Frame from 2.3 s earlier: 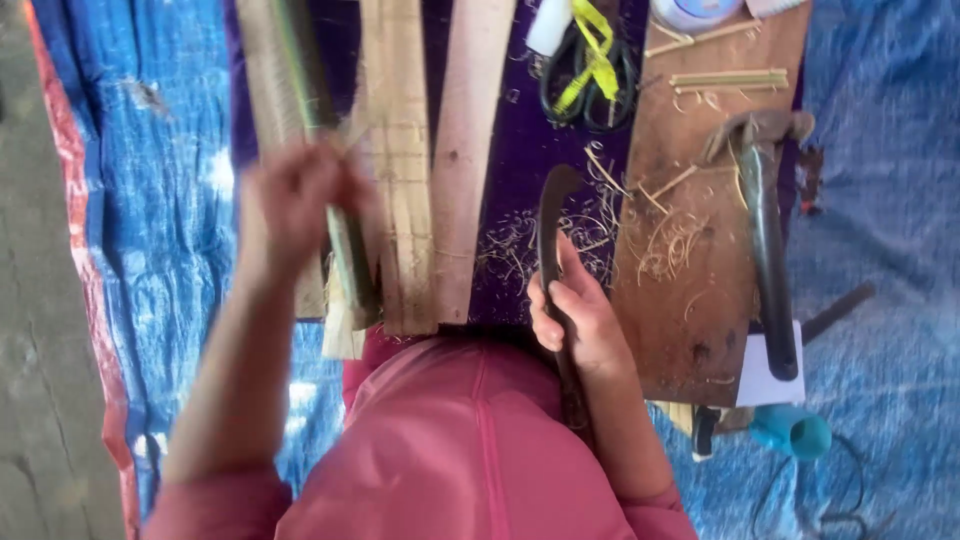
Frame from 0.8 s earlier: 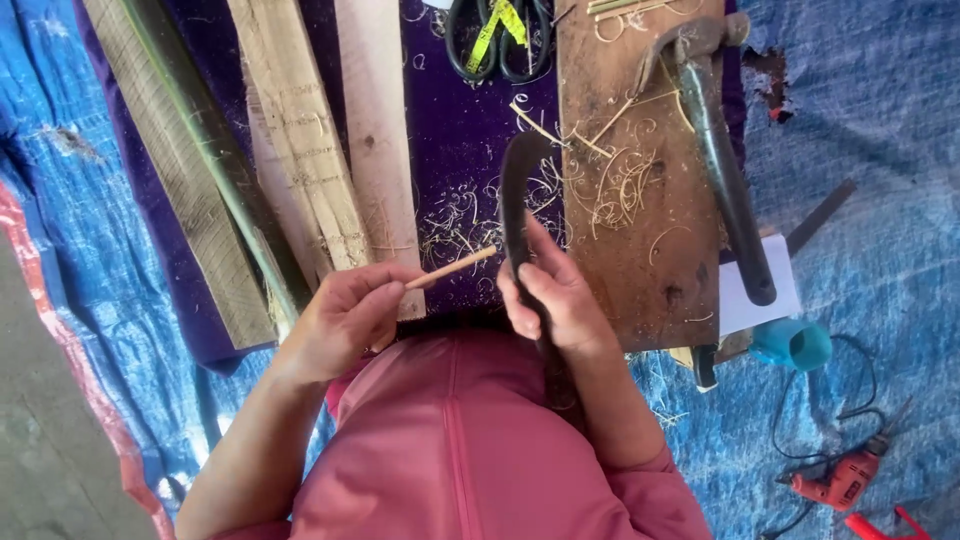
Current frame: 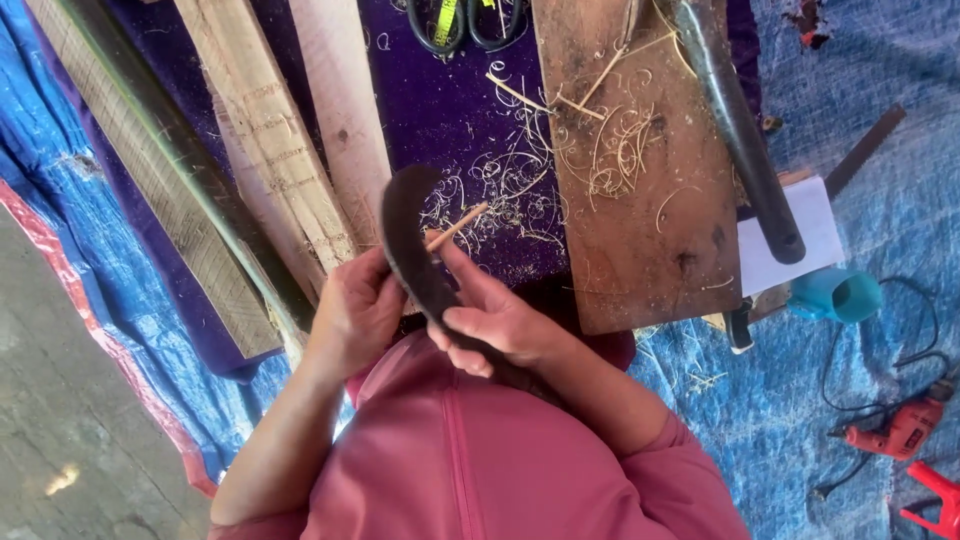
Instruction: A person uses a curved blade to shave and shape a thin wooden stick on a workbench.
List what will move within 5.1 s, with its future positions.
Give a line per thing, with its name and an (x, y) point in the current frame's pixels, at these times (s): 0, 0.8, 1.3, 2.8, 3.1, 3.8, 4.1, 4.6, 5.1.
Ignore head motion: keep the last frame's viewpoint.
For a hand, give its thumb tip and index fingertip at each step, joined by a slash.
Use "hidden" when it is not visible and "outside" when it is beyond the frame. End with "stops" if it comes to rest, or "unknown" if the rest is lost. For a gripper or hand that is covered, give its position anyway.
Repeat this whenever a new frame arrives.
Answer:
dark curved sickle blade: (425, 282) (426, 293) (427, 288) (533, 246) (427, 292) (418, 293) (507, 255) (425, 296) (427, 292)
thin bamboo stick: (444, 239) (449, 257) (445, 261) (397, 276) (444, 258) (438, 256) (415, 267) (446, 267) (447, 276)
left hand: (410, 262)/(437, 254) (408, 288)/(416, 300) (416, 270)/(419, 306) (362, 311)/(382, 305) (414, 282)/(430, 292) (407, 283)/(425, 288) (387, 295)/(404, 280) (432, 301)/(435, 326) (417, 304)/(440, 320)
right hand: (443, 318)/(422, 233) (443, 337)/(423, 248) (443, 323)/(412, 258) (534, 263)/(524, 190) (443, 336)/(416, 250) (433, 339)/(414, 245) (505, 282)/(497, 203) (446, 345)/(432, 247) (445, 337)/(418, 271)

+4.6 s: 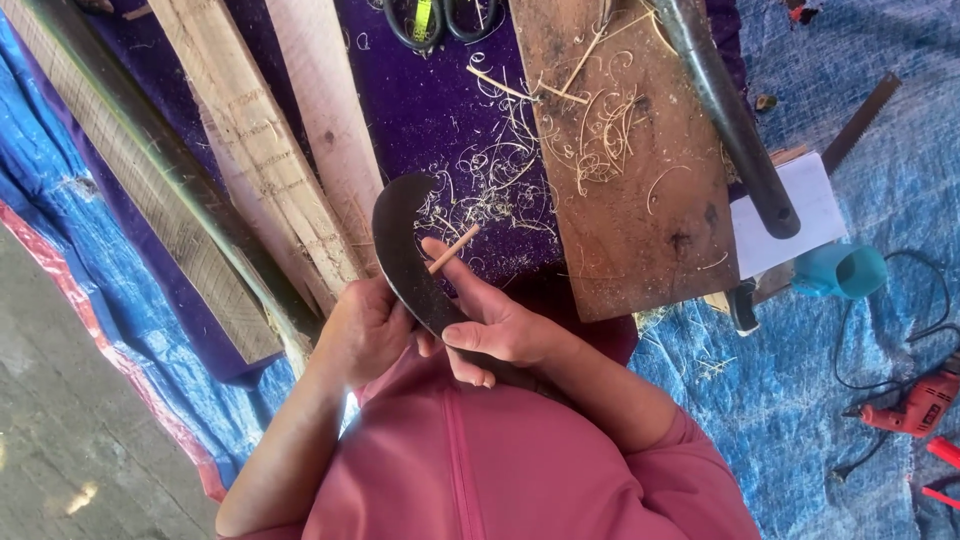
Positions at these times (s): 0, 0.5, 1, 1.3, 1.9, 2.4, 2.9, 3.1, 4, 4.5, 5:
dark curved sickle blade: (420, 293) (423, 288) (459, 274) (415, 296) (439, 280) (462, 272) (443, 282) (533, 252) (417, 273) (440, 261) (446, 254)
thin bamboo stick: (439, 262) (441, 270) (398, 281) (433, 272) (409, 291) (415, 282) (416, 275) (398, 274) (412, 229) (377, 243) (419, 229)
left hand: (426, 296)/(432, 322) (412, 300)/(436, 315) (368, 314)/(410, 313) (413, 285)/(418, 325) (397, 297)/(406, 333) (382, 302)/(406, 334) (398, 294)/(421, 297) (372, 300)/(398, 287) (388, 256)/(399, 256) (369, 272)/(375, 244) unknown
right hand: (443, 340)/(424, 243) (442, 332)/(413, 268) (468, 312)/(456, 217) (436, 336)/(410, 256) (463, 315)/(441, 247) (475, 304)/(460, 233) (467, 307)/(455, 232) (530, 264)/(527, 186) (441, 317)/(424, 216) (462, 301)/(439, 205) (467, 298)/(438, 218)

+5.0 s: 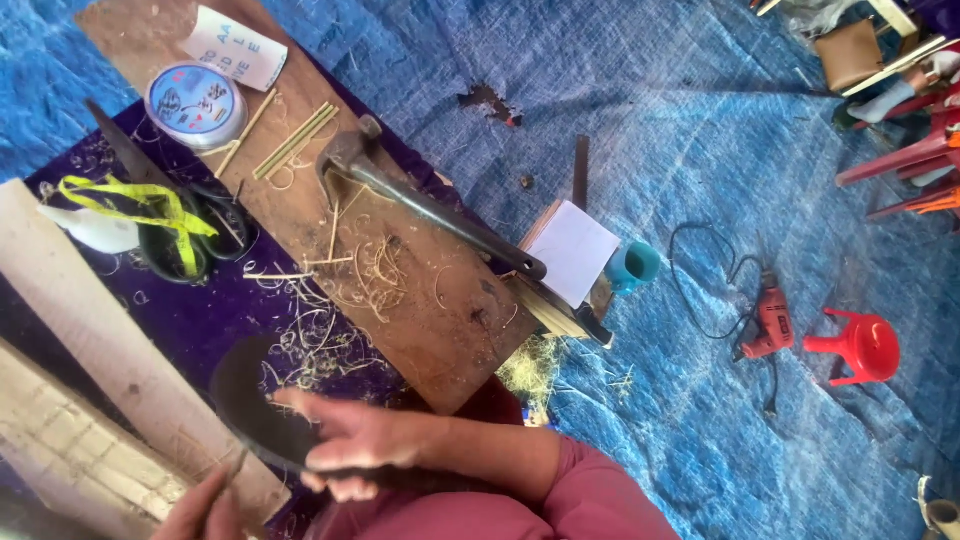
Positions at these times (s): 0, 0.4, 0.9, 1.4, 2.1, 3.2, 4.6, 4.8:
dark curved sickle blade: (279, 436) (286, 428) (275, 469) (292, 459) (289, 472) (311, 458) (282, 489) (283, 483)
thin bamboo stick: (267, 423) (295, 394) (291, 423) (263, 454) (285, 433) (255, 470) (277, 447) (270, 452)
right hand: (310, 464)/(264, 409) (318, 457)/(273, 402) (307, 492)/(264, 414) (313, 480)/(277, 405) (312, 494)/(271, 421) (341, 472)/(297, 403) (313, 512)/(271, 432) (315, 511)/(267, 443)

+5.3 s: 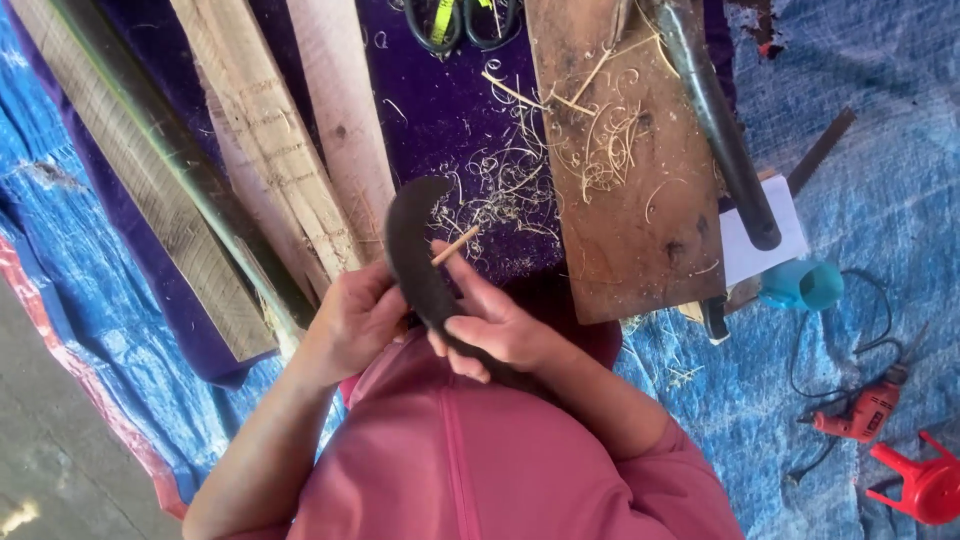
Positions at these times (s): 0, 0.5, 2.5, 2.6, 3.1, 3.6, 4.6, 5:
dark curved sickle blade: (429, 294) (461, 280) (461, 250) (421, 270) (420, 279) (508, 243) (438, 278) (529, 244)
thin bamboo stick: (439, 260) (417, 268) hidden (404, 230) (407, 238) (397, 276) (452, 260) (382, 305)
right hand: (452, 325)/(436, 239) (476, 312)/(466, 221) (472, 288)/(447, 217) (445, 308)/(416, 233) (444, 306)/(426, 226) (504, 263)/(493, 191) (455, 314)/(429, 258) (513, 269)/(505, 199)

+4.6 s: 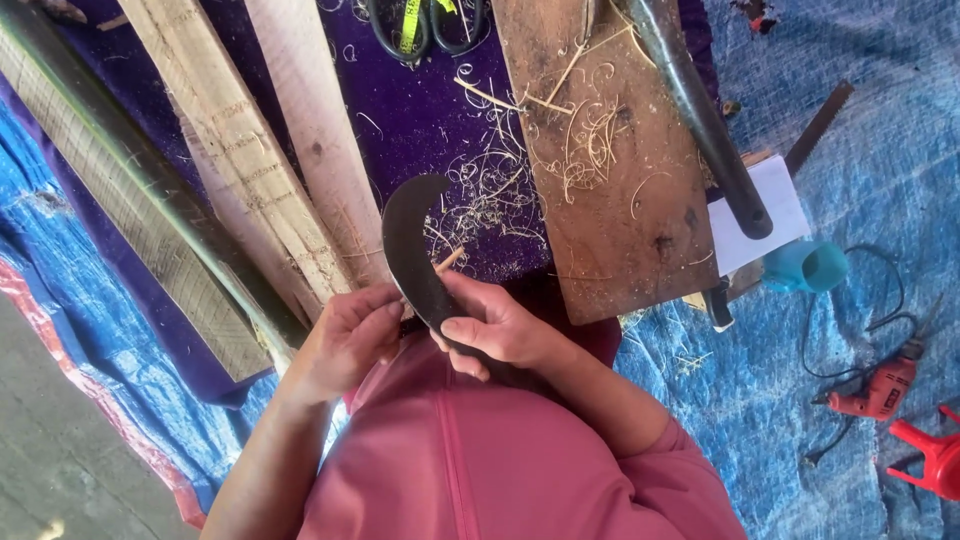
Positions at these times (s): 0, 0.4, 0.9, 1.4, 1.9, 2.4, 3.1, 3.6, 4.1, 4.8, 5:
dark curved sickle blade: (425, 289) (512, 250) (419, 297) (414, 290) (495, 260) (538, 253) (529, 258) (438, 298) (411, 303) stops
thin bamboo stick: (438, 270) (368, 322) (435, 277) (421, 257) (379, 287) (380, 277) (464, 251) (459, 265) (435, 262) (436, 253) (439, 251)
left hand: (395, 307)/(419, 313) (350, 352)/(380, 330) (400, 307)/(425, 319) (397, 291)/(419, 271) (360, 319)/(378, 298) (365, 296)/(383, 278) (426, 275)/(439, 261) (420, 304)/(423, 320) (391, 297)/(408, 323) (400, 298)/(410, 324) (399, 295)/(409, 316)
right hand: (444, 325)/(415, 270) (498, 277)/(485, 206) (447, 329)/(422, 265) (435, 331)/(436, 230) (496, 284)/(487, 201) (545, 272)/(521, 203) (537, 282)/(503, 217) (463, 332)/(434, 262) (439, 336)/(414, 253) stops

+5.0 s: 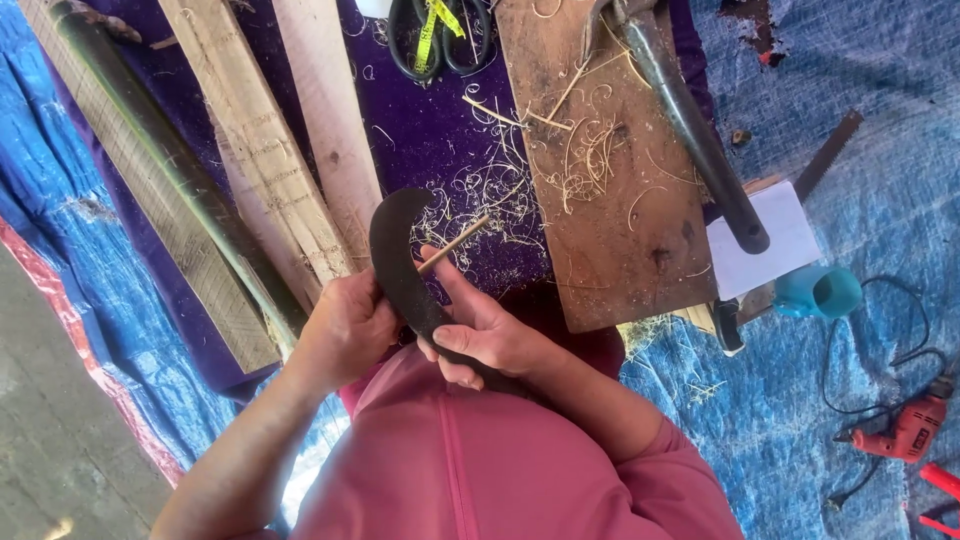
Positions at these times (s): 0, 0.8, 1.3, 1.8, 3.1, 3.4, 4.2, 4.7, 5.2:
dark curved sickle blade: (413, 300) (431, 296) (452, 282) (415, 303) (449, 285) (437, 294) (458, 273) (425, 299) (460, 278)
thin bamboo stick: (439, 255) (432, 249) (418, 264) (444, 267) (404, 279) (446, 271) (418, 290) (441, 265) (423, 291)
left hand: (400, 295)/(409, 315) (383, 291)/(392, 279) (397, 294)/(404, 276) (405, 294)/(402, 324) (387, 306)/(400, 290) (392, 301)/(396, 328) (386, 311)/(390, 337) (393, 304)/(416, 324) (390, 314)/(399, 350)
right hand: (435, 337)/(419, 249) (446, 332)/(440, 237) (462, 316)/(451, 227) (438, 345)/(416, 266) (460, 314)/(448, 231) (454, 341)/(433, 254) (469, 314)/(453, 238) (451, 330)/(423, 258) (467, 319)/(440, 259)

